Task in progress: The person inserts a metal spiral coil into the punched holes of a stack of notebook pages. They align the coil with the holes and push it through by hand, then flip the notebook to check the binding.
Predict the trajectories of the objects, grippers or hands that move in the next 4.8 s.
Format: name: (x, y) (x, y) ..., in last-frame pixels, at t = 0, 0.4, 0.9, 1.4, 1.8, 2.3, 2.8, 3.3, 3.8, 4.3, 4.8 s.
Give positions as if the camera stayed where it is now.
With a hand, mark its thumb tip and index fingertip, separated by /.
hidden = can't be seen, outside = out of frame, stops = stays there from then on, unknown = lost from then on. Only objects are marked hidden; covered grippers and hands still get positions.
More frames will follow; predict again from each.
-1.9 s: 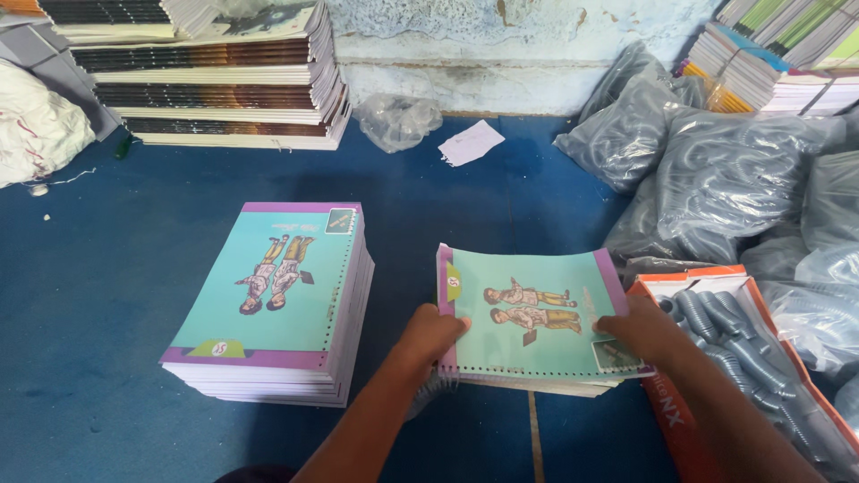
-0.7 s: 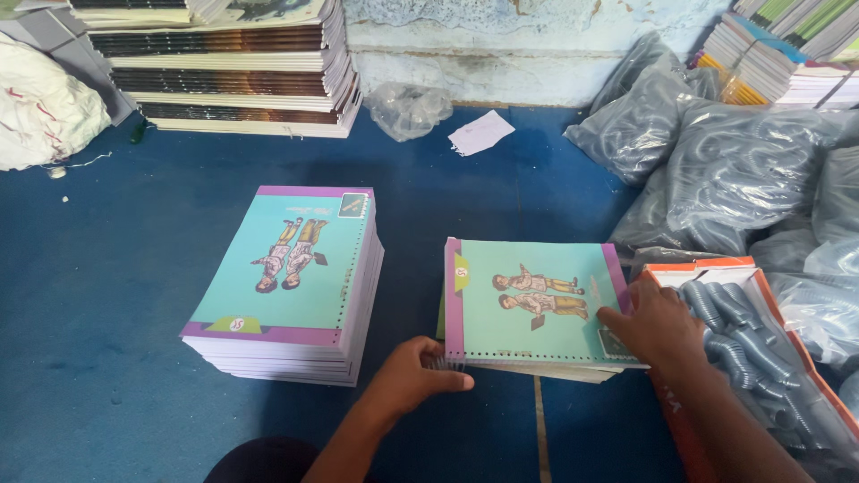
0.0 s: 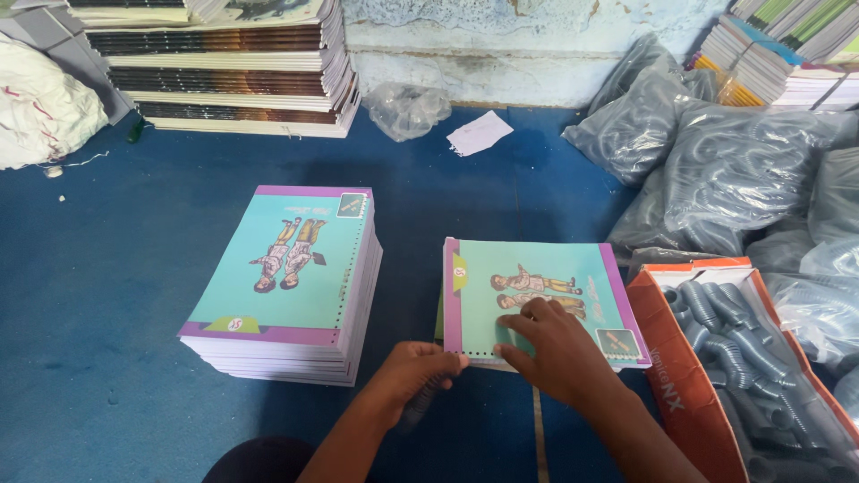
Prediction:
spiral binding coil: (421, 400) (430, 397) (428, 393) (431, 385) (430, 385) (431, 385) (433, 384) (416, 387) (421, 378) stops
left hand: (464, 360)/(459, 366) (463, 357)/(461, 366) (454, 341)/(460, 356) (455, 341)/(460, 361) (454, 342)/(460, 358) (454, 340)/(461, 359) (456, 336)/(465, 354) (447, 362)/(441, 350) (444, 336)/(443, 370) (437, 351)/(439, 363) (451, 348)/(446, 358)
right hand: (499, 350)/(501, 319) (499, 352)/(502, 317) (496, 342)/(502, 356) (467, 362)/(456, 375) (463, 360)/(461, 368) (465, 362)/(460, 377) (468, 362)/(460, 375) (479, 351)/(472, 376) (457, 368)/(455, 371) (462, 359)/(455, 380) (458, 360)/(455, 378)

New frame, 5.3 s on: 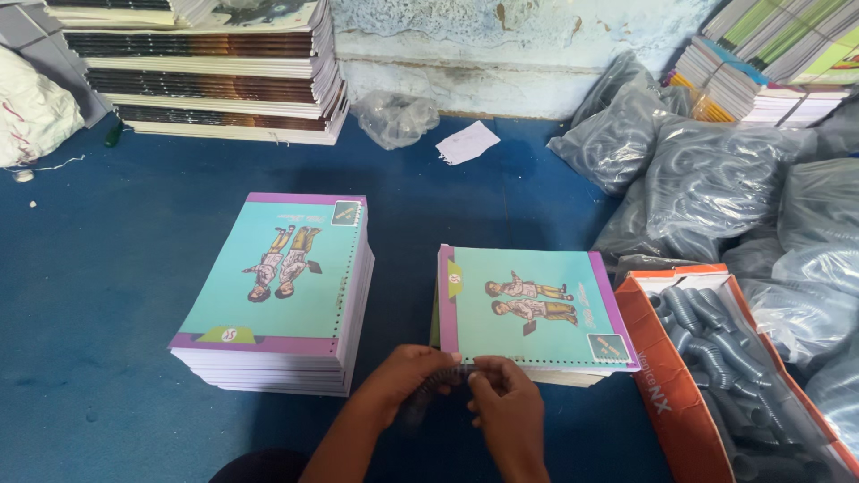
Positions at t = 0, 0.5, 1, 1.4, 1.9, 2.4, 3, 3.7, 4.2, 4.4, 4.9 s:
right hand: (475, 377)/(475, 367) (471, 378)/(463, 357) (470, 373)/(474, 375) (470, 373)/(477, 379) (465, 377)/(480, 392) (466, 377)/(472, 379) (521, 347)/(535, 320) (523, 348)/(544, 325) (461, 382)/(466, 376) (460, 384)/(467, 378) (466, 379)/(460, 380)

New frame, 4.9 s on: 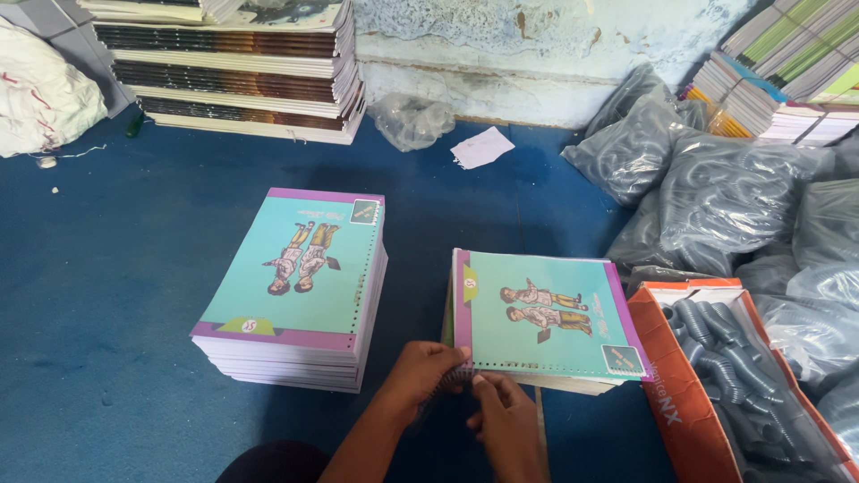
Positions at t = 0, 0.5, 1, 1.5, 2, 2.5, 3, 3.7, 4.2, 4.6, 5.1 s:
spiral binding coil: (443, 384) (443, 383) (439, 381) (452, 379) (456, 377) (459, 378) (459, 373) (453, 367) (453, 375) (433, 380) (442, 383)
left hand: (468, 348)/(468, 365) (467, 348)/(468, 364) (457, 357)/(449, 356) (459, 344)/(450, 353) (456, 348)/(449, 364) (461, 347)/(451, 362) (467, 339)/(450, 361) (467, 385)/(450, 341) (450, 376)/(448, 360) (458, 352)/(456, 366) (462, 350)/(468, 366)
right hand: (478, 381)/(472, 382) (485, 376)/(471, 376) (486, 372)/(474, 375) (480, 365)/(465, 377) (482, 360)/(461, 376) (482, 356)/(463, 379) (531, 371)/(521, 399) (543, 378)/(542, 396) (476, 366)/(464, 376) (482, 366)/(472, 371) (479, 357)/(469, 380)

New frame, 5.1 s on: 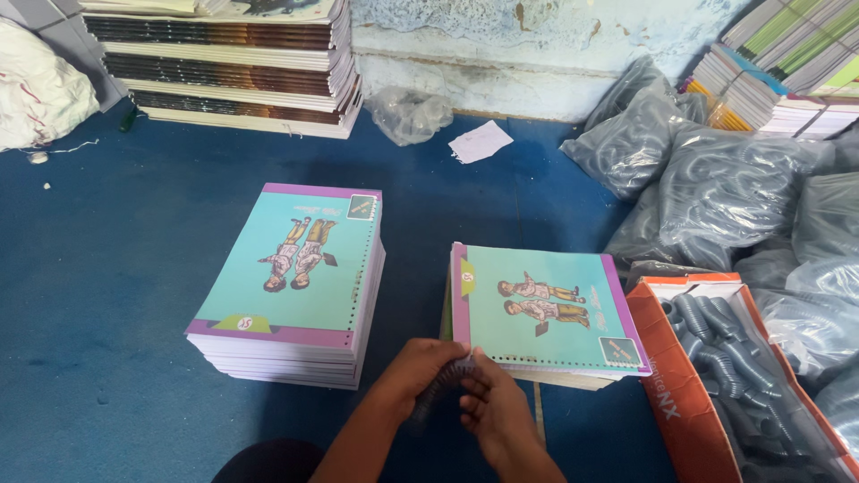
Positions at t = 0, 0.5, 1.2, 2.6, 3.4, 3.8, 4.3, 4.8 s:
left hand: (462, 346)/(467, 361) (464, 342)/(470, 360) (467, 345)/(470, 363) (453, 367)/(446, 375) (457, 371)/(447, 360) (461, 376)/(453, 364) (460, 380)/(452, 368) (455, 385)/(443, 363)
right hand: (479, 352)/(468, 375) (480, 345)/(469, 383) (482, 347)/(467, 378) (469, 365)/(464, 366) (474, 362)/(467, 372) (487, 372)/(495, 381) (484, 381)/(490, 368) (489, 369)/(489, 389)

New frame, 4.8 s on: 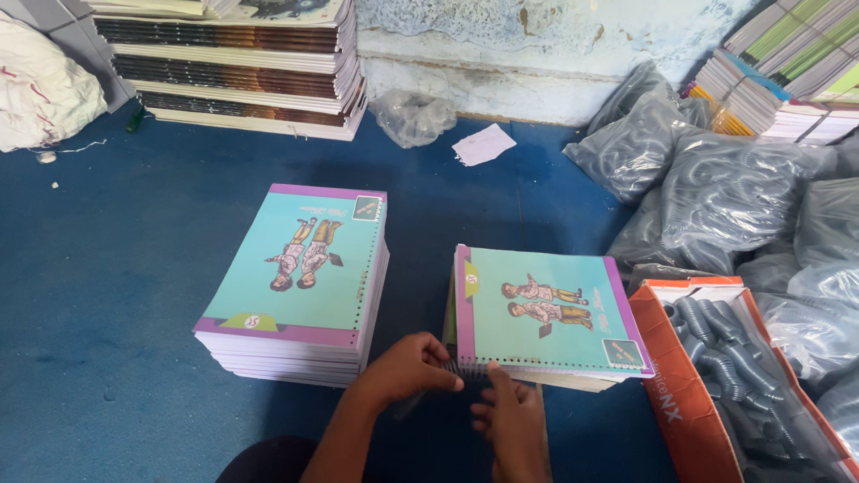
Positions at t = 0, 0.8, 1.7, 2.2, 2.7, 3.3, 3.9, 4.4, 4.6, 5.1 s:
left hand: (459, 382)/(447, 360) (459, 374)/(451, 364) (465, 379)/(452, 366) (472, 373)/(452, 366) (474, 364)/(458, 359) (463, 344)/(466, 356) (457, 343)/(459, 356) (458, 343)/(460, 357) (457, 343)/(460, 355) (461, 343)/(466, 357)
right hand: (493, 367)/(493, 387) (494, 355)/(472, 367) (490, 353)/(470, 370) (496, 358)/(472, 366) (494, 361)/(474, 366) (489, 354)/(475, 362) (481, 347)/(463, 368) (482, 361)/(465, 366) (480, 358)/(467, 366) (479, 364)/(470, 371)

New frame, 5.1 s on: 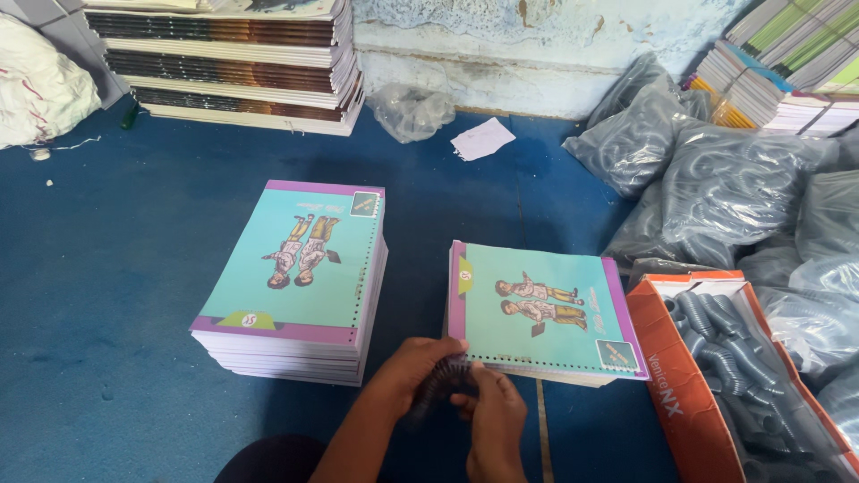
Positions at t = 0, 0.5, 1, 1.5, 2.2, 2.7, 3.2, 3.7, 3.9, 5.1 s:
left hand: (460, 342)/(466, 356) (459, 341)/(467, 356) (459, 348)/(463, 357) (460, 345)/(449, 356) (456, 344)/(448, 354) (453, 365)/(443, 354) (449, 373)/(443, 361) (450, 375)/(443, 346) (450, 373)/(444, 342) (453, 350)/(446, 348)
right hand: (479, 364)/(470, 371) (480, 364)/(466, 375) (481, 355)/(476, 377) (476, 364)/(475, 358) (469, 363)/(469, 353) (479, 353)/(467, 357) (485, 364)/(479, 367) (489, 356)/(481, 362) stops

